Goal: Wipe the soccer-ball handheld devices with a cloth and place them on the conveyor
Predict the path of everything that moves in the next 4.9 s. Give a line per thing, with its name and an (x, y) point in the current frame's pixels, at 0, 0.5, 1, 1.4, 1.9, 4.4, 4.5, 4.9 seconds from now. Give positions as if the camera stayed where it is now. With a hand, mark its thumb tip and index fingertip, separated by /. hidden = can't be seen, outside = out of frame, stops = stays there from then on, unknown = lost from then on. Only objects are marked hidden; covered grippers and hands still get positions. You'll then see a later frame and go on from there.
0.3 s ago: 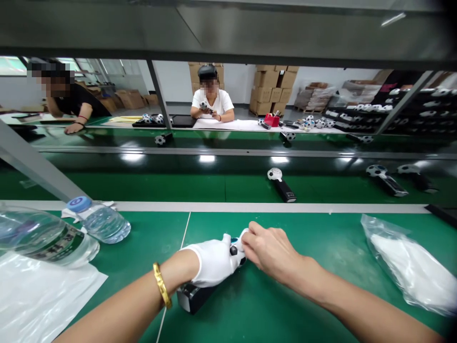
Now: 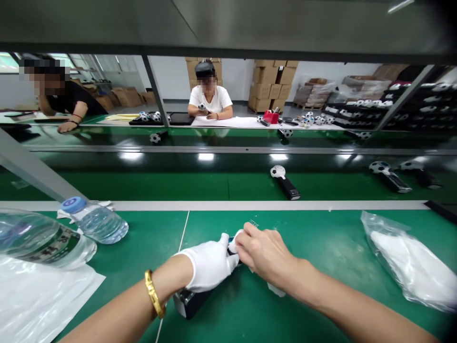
soccer-ball handheld device with black handle: (211, 275) (212, 279) (213, 284) stops
crumpled white wiping cloth: (258, 263) (274, 259) (269, 277) stops
left hand: (241, 255)/(235, 246) (241, 255)/(229, 238) (234, 261)/(227, 240) (235, 259)/(230, 239) (236, 261)/(229, 240) (239, 259)/(229, 241) (240, 259)/(230, 242) (239, 260)/(233, 245)
right hand: (242, 243)/(245, 248) (266, 244)/(259, 236) (238, 255)/(230, 236) stops

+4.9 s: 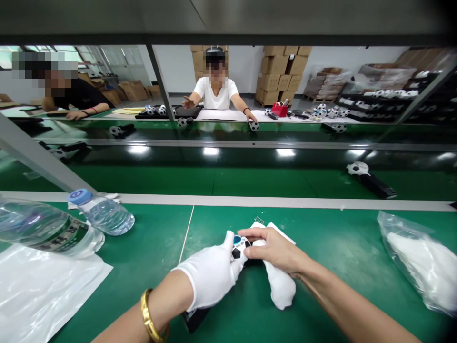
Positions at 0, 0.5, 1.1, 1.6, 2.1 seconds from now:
soccer-ball handheld device with black handle: (220, 279) (219, 280) (218, 285) (218, 285) (215, 288)
crumpled white wiping cloth: (278, 276) (278, 276) (263, 260) (252, 248) (243, 262)
left hand: (245, 258)/(239, 241) (247, 257)/(236, 242) (237, 258)/(235, 244) (233, 266)/(224, 242) (235, 272)/(230, 253)
right hand: (246, 253)/(236, 235) (245, 251)/(236, 235) (238, 231)/(228, 225) (243, 206)/(236, 202) (226, 225)/(220, 215)

